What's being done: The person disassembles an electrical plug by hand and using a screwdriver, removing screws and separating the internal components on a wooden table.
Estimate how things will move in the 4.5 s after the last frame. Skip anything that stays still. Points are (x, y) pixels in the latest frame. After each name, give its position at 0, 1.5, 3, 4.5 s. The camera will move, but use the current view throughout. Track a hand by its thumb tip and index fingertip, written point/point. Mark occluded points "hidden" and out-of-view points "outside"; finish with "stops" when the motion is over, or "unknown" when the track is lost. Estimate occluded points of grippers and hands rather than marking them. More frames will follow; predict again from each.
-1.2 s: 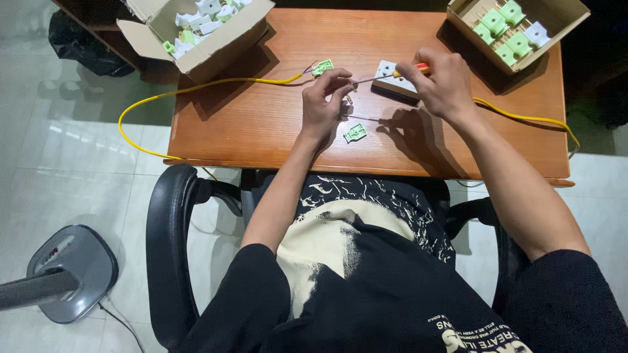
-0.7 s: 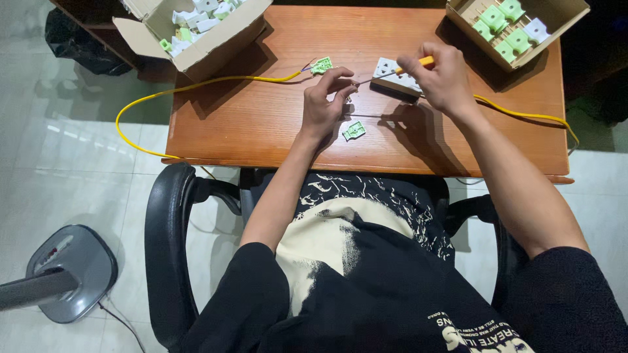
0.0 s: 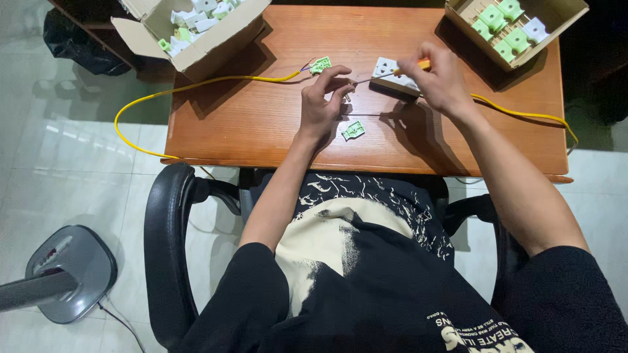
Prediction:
green plug casing half: (320, 65) (320, 65) (320, 65) (334, 124)
small metal plug pin: (351, 83) (351, 85) (353, 83) (347, 117)
left hand: (351, 87)/(348, 74) (352, 88)/(351, 69) (358, 89)/(350, 72) (325, 131)/(330, 113)
right hand: (397, 57)/(410, 70) (388, 79)/(403, 63) (384, 106)/(388, 97) (358, 117)/(356, 116)

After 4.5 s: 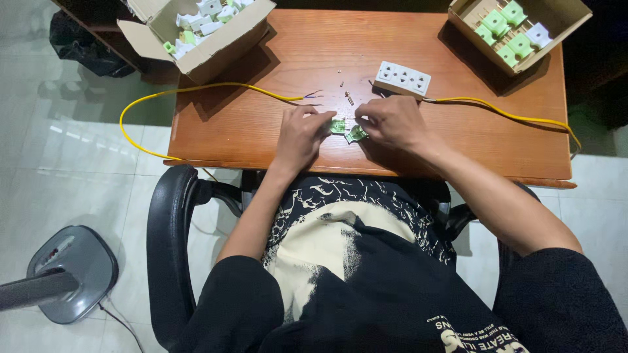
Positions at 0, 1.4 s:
right hand: (361, 120)/(359, 119) (352, 100)/(352, 99)

